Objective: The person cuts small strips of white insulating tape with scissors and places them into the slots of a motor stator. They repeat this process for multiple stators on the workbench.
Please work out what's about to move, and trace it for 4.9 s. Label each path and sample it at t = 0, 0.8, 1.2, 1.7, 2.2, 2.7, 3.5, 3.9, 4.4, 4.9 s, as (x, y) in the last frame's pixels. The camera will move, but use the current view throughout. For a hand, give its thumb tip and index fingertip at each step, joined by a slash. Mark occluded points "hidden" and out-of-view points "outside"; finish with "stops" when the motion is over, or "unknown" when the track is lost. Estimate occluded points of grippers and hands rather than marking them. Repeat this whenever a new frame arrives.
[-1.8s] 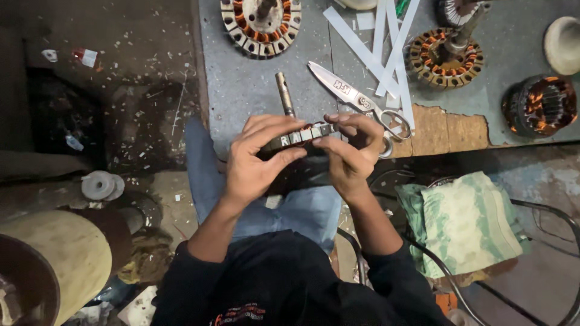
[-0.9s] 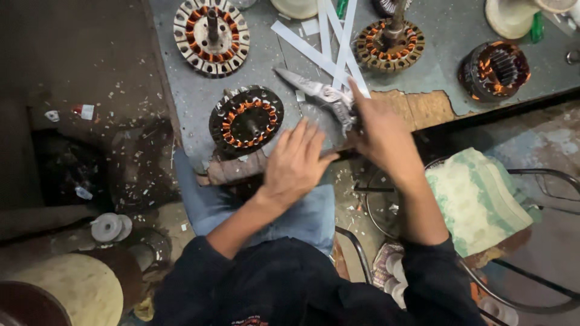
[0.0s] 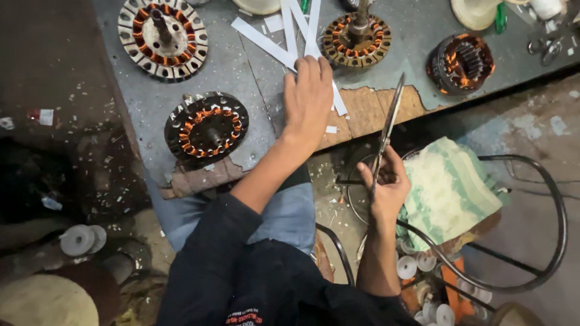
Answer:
large steel scissors: (384, 140) (385, 139) (380, 162) (304, 203) (296, 198) (295, 204) (298, 207) (298, 202) stops
long white insulating strip: (270, 47) (271, 39) (321, 69) (301, 134) (284, 106) stops
left hand: (320, 83)/(318, 55) (320, 73)/(320, 67) (284, 108)/(271, 87) (256, 167)/(251, 153) (252, 168)/(249, 155) (251, 173)/(241, 153) (249, 172)/(241, 156) (249, 172)/(239, 155) (246, 174)/(245, 163) (247, 175)/(239, 158)
right hand: (360, 167)/(384, 146) (360, 167)/(381, 146) (354, 189)/(379, 169) (308, 260)/(305, 203) (297, 235)/(295, 205) (294, 243)/(289, 198) (297, 246)/(292, 198) (291, 235)/(290, 214) (295, 239)/(293, 199) (291, 238)/(292, 197)

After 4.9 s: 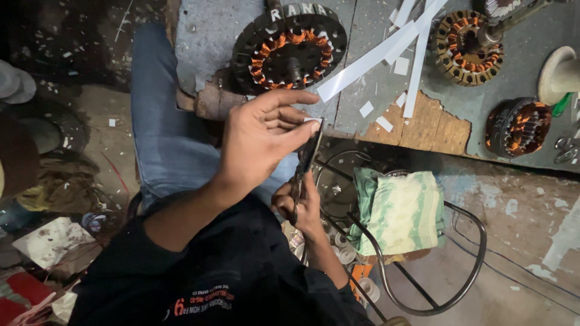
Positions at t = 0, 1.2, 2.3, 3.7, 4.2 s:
black motor stator with copper windings: (289, 51) (300, 64) (326, 96) (304, 130) (306, 90)
large steel scissors: (304, 165) (388, 74) stops
small white insulation piece: (313, 121) (365, 143) (349, 110) hidden hidden
left hand: (313, 127)/(314, 100) (308, 69)/(309, 33) (331, 112)/(347, 82) (317, 151)/(324, 126) (309, 99)/(312, 60)
right hand: (279, 197)/(299, 158) (365, 152)/(380, 142) (345, 119)/(350, 114) (326, 135)/(335, 122) (329, 105)/(362, 96)

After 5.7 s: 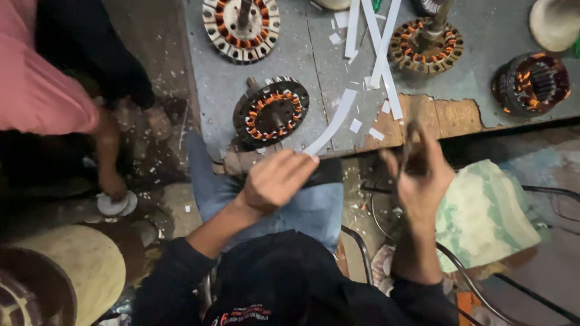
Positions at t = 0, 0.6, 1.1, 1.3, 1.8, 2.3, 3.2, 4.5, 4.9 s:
black motor stator with copper windings: (271, 112) (271, 112) (271, 112) (271, 112) (271, 112) (271, 112) (284, 146) (289, 148) (289, 165)
large steel scissors: (408, 145) (325, 190) (333, 187) (329, 197) (342, 152) (339, 90) stops
long white insulating strip: (335, 125) (330, 138) (325, 105) stops
small white insulation piece: hidden hidden (303, 152) (301, 155) (304, 160) (324, 167) (300, 151) hidden hidden
left hand: (309, 169)/(312, 157) (303, 153)/(298, 136) (301, 157)/(301, 141) (302, 160)/(293, 136) (305, 163)/(306, 150) (313, 171)/(303, 150) (290, 158)/(283, 129) (291, 161)/(289, 134) (302, 180)/(282, 146)
right hand: (384, 157)/(419, 128) (331, 236)/(331, 186) (331, 226)/(329, 197) (324, 233)/(327, 195) (334, 187)/(340, 149) (338, 170)/(338, 161) (302, 158)/(302, 153) (313, 165)/(304, 153) (299, 171)/(300, 149)

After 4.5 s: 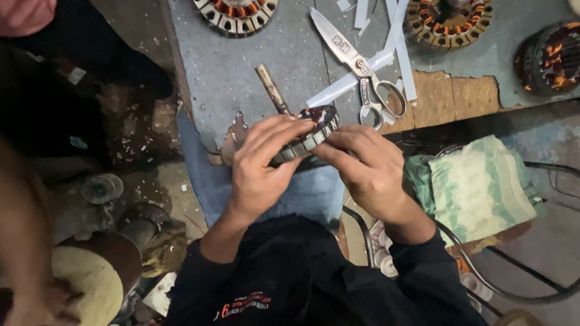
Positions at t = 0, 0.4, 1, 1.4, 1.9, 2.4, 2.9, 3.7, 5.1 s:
black motor stator with copper windings: (301, 138) (300, 157) (292, 127) (288, 121) (277, 97) (277, 97) (277, 97) (277, 97) (287, 102)
large steel scissors: (360, 66) (360, 66) (360, 66) (360, 66) (362, 67) (402, 78) (337, 188) (338, 173) (361, 77)
long white insulating strip: (346, 83) (346, 83) (346, 83) (346, 83) (346, 83) (350, 101) (367, 116) (349, 88) (349, 88)
small white insulation piece: hidden hidden hidden hidden hidden hidden hidden (311, 141) (361, 134)
left hand: (305, 154)/(304, 125) (317, 175)/(296, 138) (290, 139)/(278, 109) (293, 138)/(287, 112) (296, 116)/(267, 95) (320, 154)/(327, 136) (318, 144)/(317, 127) (312, 146)/(307, 124) (292, 98)/(270, 73)
right hand: (330, 159)/(321, 147) (313, 163)/(315, 140) (308, 131)/(324, 124) (313, 121)/(307, 127) (386, 125)/(381, 88) (404, 125)/(433, 80) (339, 237)/(339, 181) (340, 216)/(334, 180) (366, 135)/(375, 120)

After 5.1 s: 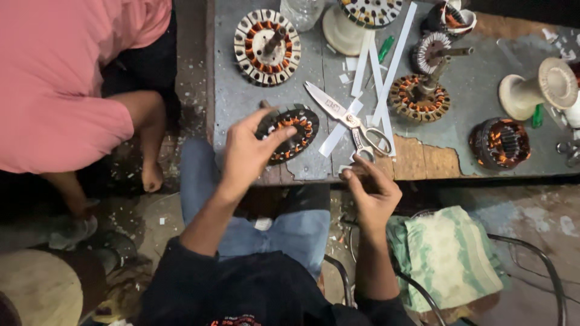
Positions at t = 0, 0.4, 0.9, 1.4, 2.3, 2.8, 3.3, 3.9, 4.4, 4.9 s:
black motor stator with copper windings: (287, 132) (293, 157) (295, 162) (296, 163) (302, 166) (299, 171) (294, 175) (290, 155) (283, 136) (278, 149)
large steel scissors: (351, 120) (351, 120) (351, 120) (351, 120) (351, 120) (351, 120) (351, 120) (351, 120) (351, 118) (365, 126)
long white insulating strip: (340, 129) (340, 129) (340, 129) (340, 129) (340, 129) (340, 129) (340, 129) (340, 129) (340, 129) (345, 151)
small white insulation piece: (345, 169) (310, 167) (309, 170) (313, 167) hidden hidden hidden hidden hidden hidden
left hand: (294, 127)/(278, 106) (298, 172)/(294, 141) (298, 173)/(300, 150) (299, 172)/(302, 148) (300, 183)/(305, 154) (302, 190)/(304, 160) (303, 200)/(298, 175) (293, 173)/(289, 147) (279, 134)/(256, 105) (327, 185)/(332, 170)
right hand: (350, 171)/(358, 158) (313, 174)/(314, 169) (309, 175)/(310, 169) (317, 178)/(308, 165) (322, 187)/(315, 172) (317, 187)/(323, 172) (311, 186)/(310, 171) (307, 161)/(306, 163) (363, 140)/(361, 121) (380, 158)/(383, 118)

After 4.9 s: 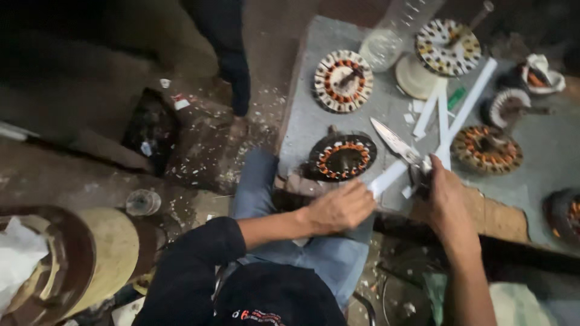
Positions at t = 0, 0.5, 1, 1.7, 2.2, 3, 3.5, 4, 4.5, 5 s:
black motor stator with copper windings: (342, 158) (342, 158) (342, 158) (342, 158) (342, 158) (342, 158) (342, 158) (342, 158) (342, 158) (345, 172)
large steel scissors: (411, 157) (445, 236) (360, 237) (359, 240) (365, 244) (367, 244) (358, 243) (360, 245) (409, 159) (406, 165)
long white insulating strip: (388, 177) (395, 161) (382, 192) (391, 162) stops
small white insulation piece: hidden hidden hidden (353, 199) (356, 203) (362, 200) (357, 200) (359, 198) (367, 206) (395, 204)
left hand: (366, 207)/(373, 193) (356, 187)/(356, 177) (354, 201)/(351, 184) (353, 202)/(350, 181) (357, 206)/(355, 186) (359, 205)/(361, 191) (357, 204)/(354, 185) (358, 204)/(354, 185) (361, 212)/(363, 196) (349, 174)/(344, 154)
right hand: (422, 191)/(430, 151) (402, 256)/(432, 236) (349, 281)/(359, 233) (346, 277)/(353, 236) (357, 263)/(355, 256) (361, 276)/(360, 250) (339, 276)/(349, 244) (343, 275)/(359, 239) (428, 200)/(415, 172) (396, 212)/(400, 200)

